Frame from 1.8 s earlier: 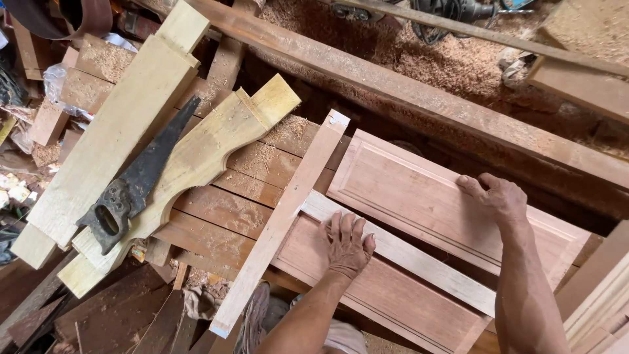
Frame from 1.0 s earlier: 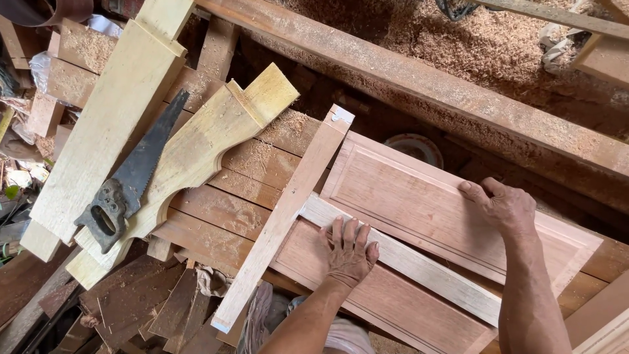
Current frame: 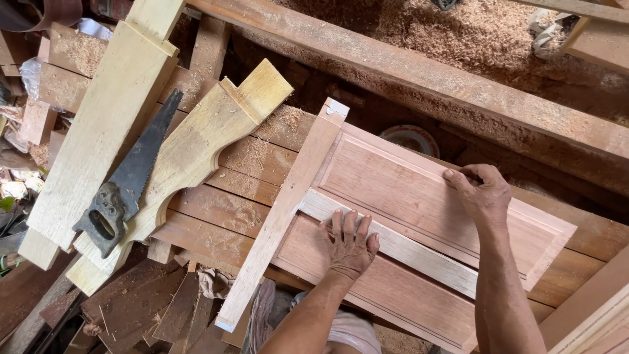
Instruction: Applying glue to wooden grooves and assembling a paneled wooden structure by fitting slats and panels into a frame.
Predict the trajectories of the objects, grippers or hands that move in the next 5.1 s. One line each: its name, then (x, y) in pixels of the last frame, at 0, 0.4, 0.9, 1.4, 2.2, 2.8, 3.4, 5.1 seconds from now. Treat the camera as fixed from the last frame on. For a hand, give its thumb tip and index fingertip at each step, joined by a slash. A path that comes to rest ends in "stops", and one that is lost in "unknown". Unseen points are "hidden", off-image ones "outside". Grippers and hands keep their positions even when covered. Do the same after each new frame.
pinkish raised wooden panel: (442, 206) (419, 197) (420, 197) (418, 198) (414, 200) (410, 198) (430, 205) (441, 228)
pale wooden slat with tenons: (395, 246) (403, 248) (408, 249) (407, 248) (409, 256) (401, 246) (409, 251) (421, 261)
left hand: (375, 235)/(368, 216) (387, 242)/(378, 213) (398, 249)/(382, 212) (400, 249)/(381, 211) (403, 251)/(385, 215) (425, 275)/(432, 234) (419, 278)/(426, 232) (376, 242)/(373, 198)
right hand: (450, 170)/(465, 169) (554, 221)/(577, 226) (547, 231)/(558, 238) (551, 233)/(563, 241) (559, 223)/(563, 230) (555, 227)/(550, 235) (510, 196)/(518, 199) (362, 319)/(372, 300)

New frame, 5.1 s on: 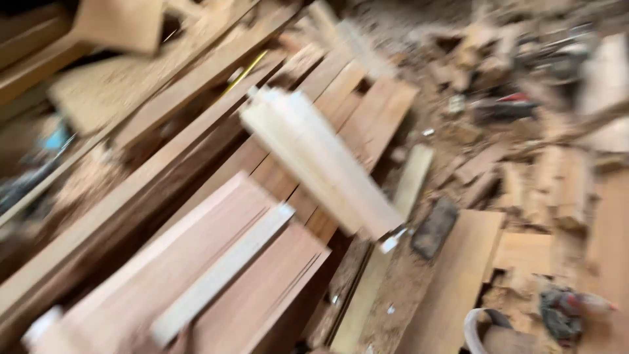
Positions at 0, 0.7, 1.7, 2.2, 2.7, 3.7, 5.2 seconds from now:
pinkish raised wooden panel: (251, 300) (251, 300) (251, 320) (243, 320) (243, 328) stops
long grooved wooden frame post: (47, 336) outside outside stops
pale grooved wooden slat: (358, 155) (358, 155) (350, 163) (352, 169) (365, 182) outside (322, 322)
left hand: (204, 321)/(166, 314) outside (280, 331)/(257, 313) (266, 338)/(238, 324) outside outside outside
right hand: outside/(224, 348) (357, 312)/(361, 292) (368, 214)/(387, 188) (379, 198)/(387, 203) (399, 216)/(402, 225) outside/(311, 340) (355, 318)/(334, 298)

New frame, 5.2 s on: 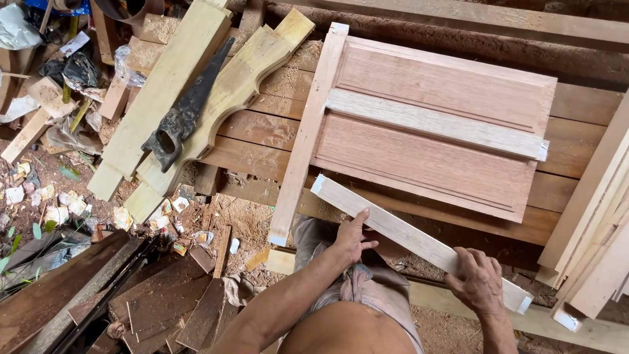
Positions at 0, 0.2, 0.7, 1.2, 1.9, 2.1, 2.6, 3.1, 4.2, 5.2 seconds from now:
long grooved wooden frame post: (309, 135) (309, 135) (309, 135) (309, 135) (309, 135) (309, 135) (309, 135) (309, 135) (300, 126) (292, 133)
pale grooved wooden slat: (421, 244) (417, 241) (417, 242) (407, 245) (407, 248) (406, 250) (403, 248) (409, 240) (396, 242) (402, 216)
left hand: (370, 209)/(352, 219) (365, 207)/(347, 216) (364, 206)/(351, 214) (360, 210)/(352, 215) (356, 216)/(353, 218) (354, 217)/(354, 219) (354, 213)/(351, 217) (348, 211)/(345, 218) (306, 194)/(272, 169) (306, 177)/(266, 165)
right hand: (448, 276)/(457, 248) (443, 272)/(453, 245) (442, 275)/(452, 248) (432, 280)/(444, 255) (428, 286)/(442, 261) (429, 286)/(442, 261) (426, 285)/(439, 259) (431, 274)/(444, 249) (417, 273)/(430, 246) (423, 241)/(433, 212)

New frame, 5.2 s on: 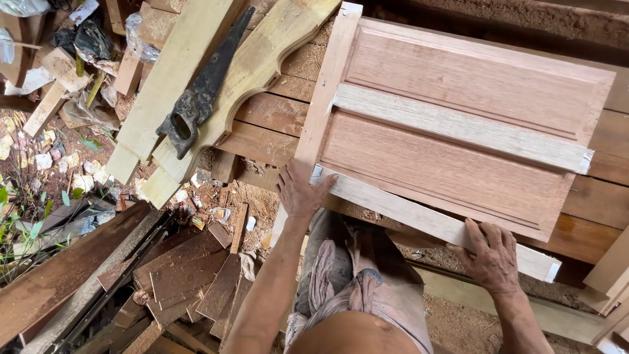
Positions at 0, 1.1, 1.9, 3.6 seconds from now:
pale wooden slat with tenons: (462, 128) (462, 128) (487, 137) (432, 142)
long grooved wooden frame post: (316, 123) (314, 107) (301, 127) (301, 127)
pale grooved wooden slat: (434, 223) (413, 209) (414, 216) (408, 218)
left hand: (331, 175)/(287, 158) (326, 181)/(290, 163) (477, 160)/(469, 122) (251, 180)/(239, 162)
right hand: (453, 250)/(469, 221) (448, 234)/(459, 216) (542, 259)/(507, 252) (352, 259)/(362, 268)

